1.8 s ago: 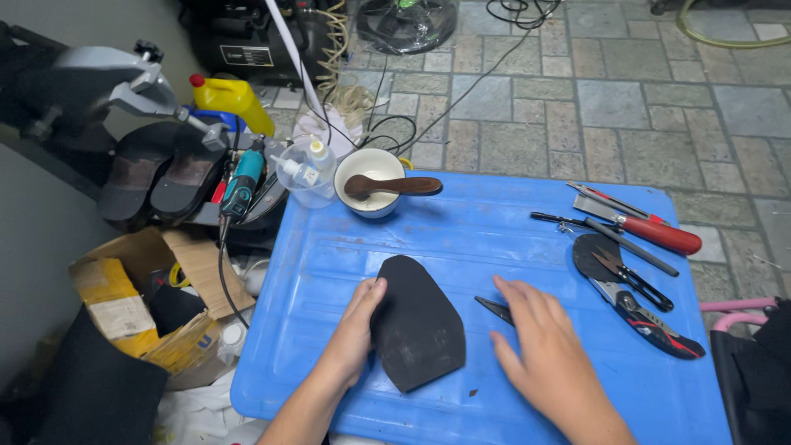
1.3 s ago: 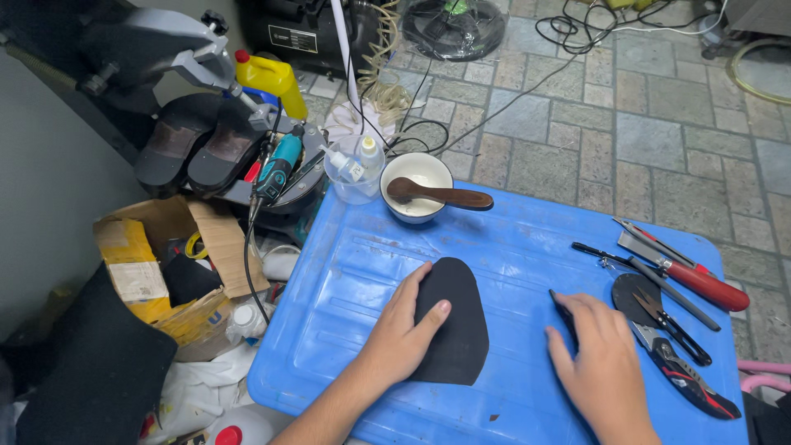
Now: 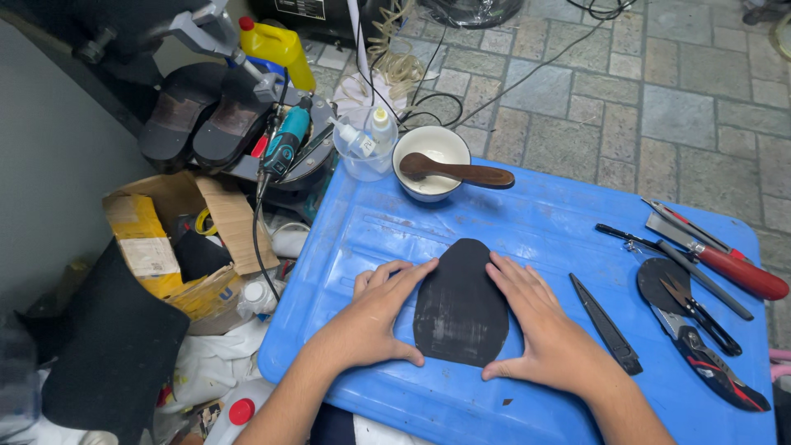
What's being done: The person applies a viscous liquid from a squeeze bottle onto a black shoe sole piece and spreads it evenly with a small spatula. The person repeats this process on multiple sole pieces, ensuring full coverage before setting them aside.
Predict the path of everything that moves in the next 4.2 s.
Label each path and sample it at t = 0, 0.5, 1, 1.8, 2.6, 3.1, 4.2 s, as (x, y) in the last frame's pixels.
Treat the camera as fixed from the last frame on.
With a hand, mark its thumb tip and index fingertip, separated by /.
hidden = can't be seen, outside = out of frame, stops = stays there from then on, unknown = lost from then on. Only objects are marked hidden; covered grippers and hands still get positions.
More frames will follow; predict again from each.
translucent squeeze bottle: hidden hidden hidden (501, 222) (594, 374) (635, 408) (612, 411)
left hand: (418, 371)/(432, 264) (328, 51)/(313, 14) outside (527, 258)/(492, 166) (610, 330)/(604, 313) (582, 323)/(586, 311) (579, 301)/(569, 304)
right hand: (483, 382)/(490, 265) (480, 331)/(503, 258) (506, 309)/(502, 286) (536, 325)/(542, 253) (587, 410)/(591, 326) (619, 427)/(593, 329) (614, 417)/(580, 328)

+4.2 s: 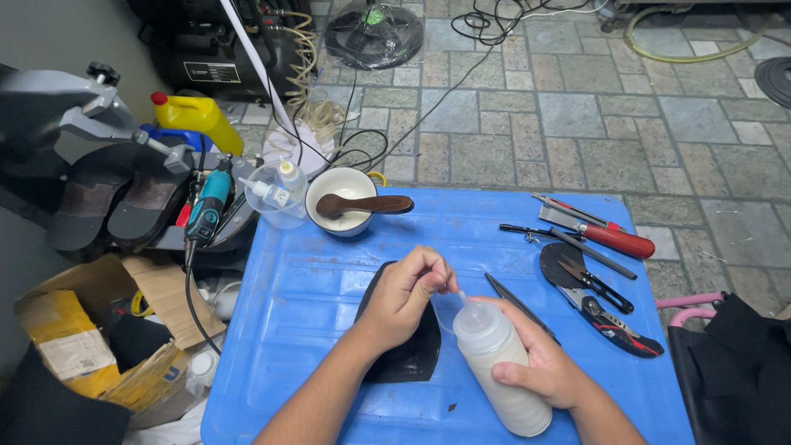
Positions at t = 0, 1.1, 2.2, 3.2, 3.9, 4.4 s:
translucent squeeze bottle: (502, 367) (462, 365) (450, 386) stops
black thread snips: (596, 284) (580, 271) (513, 315) (499, 317) (513, 284) (528, 241)
left hand: (447, 276)/(442, 281) (476, 335)/(476, 300) (481, 354)/(483, 329) (482, 355)/(481, 335) (483, 361)/(484, 320) (479, 354)/(474, 320)
right hand: (496, 370)/(473, 303) (590, 283)/(593, 257) (497, 328)/(481, 294) (488, 321)/(476, 294) (512, 290)/(502, 268) (515, 246)/(510, 225)

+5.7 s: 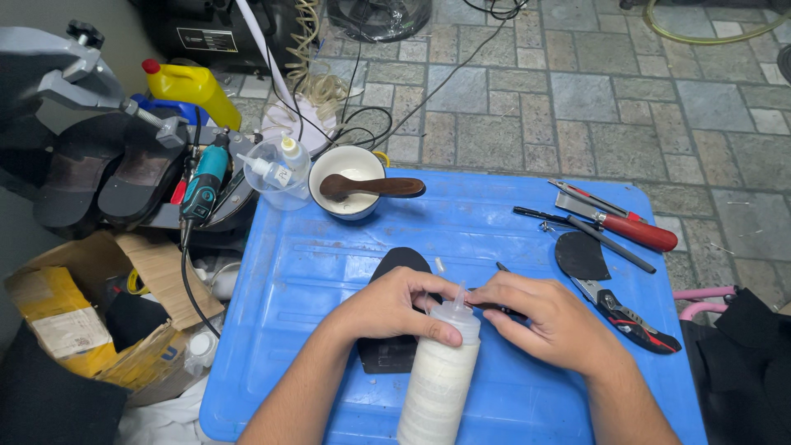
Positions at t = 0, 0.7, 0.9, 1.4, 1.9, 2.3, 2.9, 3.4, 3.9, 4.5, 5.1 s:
translucent squeeze bottle: (440, 377) (441, 377) (441, 376) (468, 344) (482, 338) (472, 339) (484, 344) (474, 340) stops
black thread snips: (497, 307) (495, 300) (492, 282) (582, 209) (508, 250) (498, 261) (495, 263) (505, 275) (501, 277) (501, 275) (496, 281)
left hand: (454, 343)/(467, 309) (457, 341)/(470, 308) (455, 341)/(472, 307) (458, 326)/(470, 274) (456, 283)/(445, 257) (442, 256)/(441, 223) (455, 270)/(459, 238) (451, 264)/(460, 257) (452, 265)/(459, 266) (451, 263)/(458, 265) (446, 272)/(451, 269)
right hand: (490, 320)/(472, 301) (487, 316)/(465, 294) (490, 305)/(472, 284) (576, 221)/(580, 193) (508, 261)/(502, 226) (488, 270)/(481, 246) (480, 272)/(476, 252) (487, 285)/(479, 258) (485, 289)/(475, 264) (480, 284)/(475, 262) (479, 292)/(470, 271)

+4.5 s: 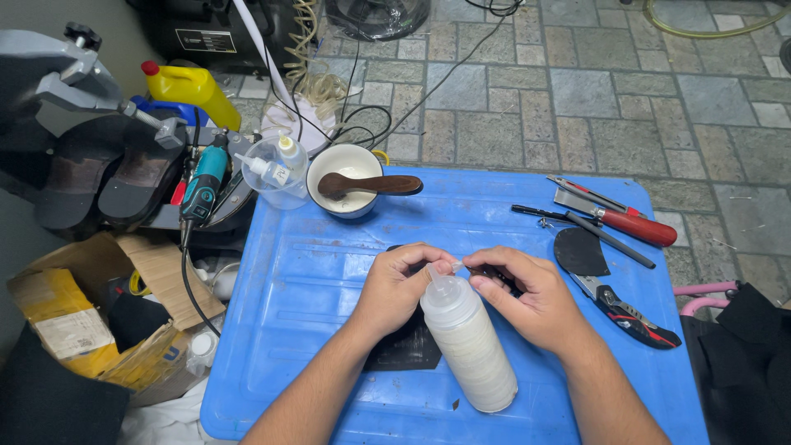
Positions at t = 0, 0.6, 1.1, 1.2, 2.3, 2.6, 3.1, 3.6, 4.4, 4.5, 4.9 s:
translucent squeeze bottle: (470, 342) (468, 344) (470, 346) (470, 346) (482, 335) (489, 320) (488, 320) (512, 312) (516, 291) (512, 292) (517, 309)
black thread snips: (497, 276) (493, 281) (493, 282) (493, 282) (526, 217) (537, 149) (510, 170) (517, 198) stops
left hand: (447, 264)/(454, 266) (442, 273)/(447, 270) (441, 275)/(447, 272) (442, 274)/(447, 271) (437, 259)/(442, 236) (433, 251)/(443, 235) (434, 252)/(443, 234) (408, 299)/(393, 283) (312, 374)/(300, 345) (364, 352)/(361, 326) (479, 303)/(501, 287)
right hand: (476, 285)/(471, 262) (475, 293)/(466, 271) (474, 291)/(463, 274) (473, 291)/(462, 274) (510, 218)/(509, 200) (524, 155)/(523, 131) (512, 187)/(504, 164) (499, 321)/(508, 246) (486, 328)/(506, 260) (483, 329)/(500, 265) (506, 340)/(505, 275)

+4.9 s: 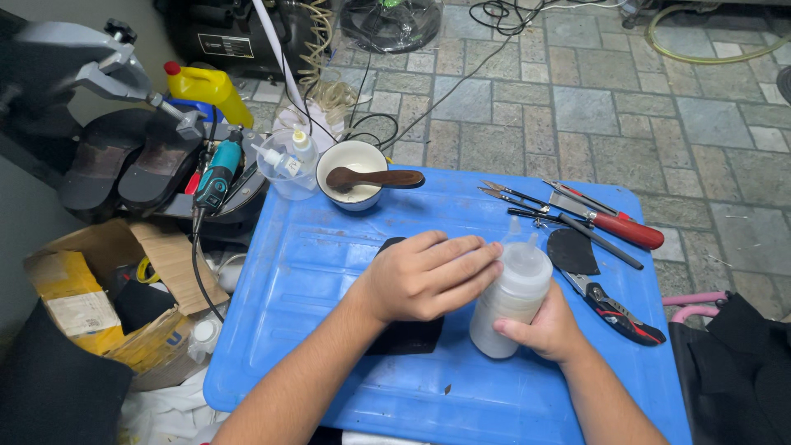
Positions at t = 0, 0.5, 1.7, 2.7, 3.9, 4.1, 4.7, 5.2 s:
small black spatula: (506, 247) (506, 247) (506, 247) (506, 247) (506, 247) (516, 258) (540, 286) (541, 294)
translucent squeeze bottle: (510, 298) (506, 282) (508, 285) (504, 300) (507, 290) (505, 285) (478, 266) (485, 232)
left hand: (472, 279)/(492, 263) (476, 289)/(472, 279) (447, 288)/(436, 249) (435, 269)/(428, 303) (456, 318)/(433, 357) (427, 283)/(426, 321) (489, 302)/(472, 240) (439, 258)/(432, 217)
right hand: (499, 327)/(501, 267) (486, 318)/(504, 247) (481, 320)/(513, 249) (468, 312)/(516, 265) (469, 313)/(513, 258) (471, 311)/(512, 253) (521, 319)/(530, 278) (545, 328)/(557, 298)

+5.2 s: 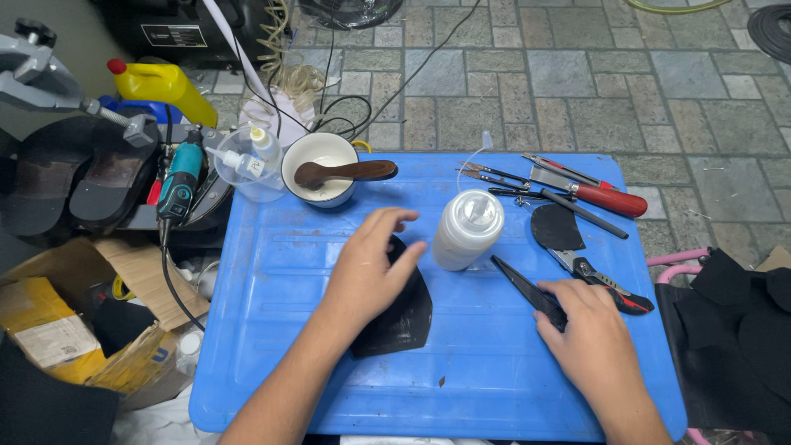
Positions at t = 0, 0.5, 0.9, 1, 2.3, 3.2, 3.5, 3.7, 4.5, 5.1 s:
black shoe sole piece: (399, 309) (393, 286) (390, 300) (392, 308) stops
small black spatula: (529, 292) (493, 307) stops
translucent squeeze bottle: (467, 231) (467, 231) (457, 226) (461, 253) (440, 226) (448, 226) (458, 232) (463, 236) (484, 268) (497, 296)
left hand: (422, 255)/(410, 212) (386, 287)/(359, 226) (400, 261)/(389, 234) (386, 247)/(389, 232) (370, 266)/(361, 265) stops
right hand: (536, 314)/(545, 282) (526, 242)/(441, 253) (493, 228)/(429, 232) (501, 238)/(443, 233) (453, 238)/(467, 204) (458, 238)/(474, 206) (468, 242)/(483, 210) (472, 246)/(487, 215) (493, 276)/(504, 243) (506, 305)/(515, 269)

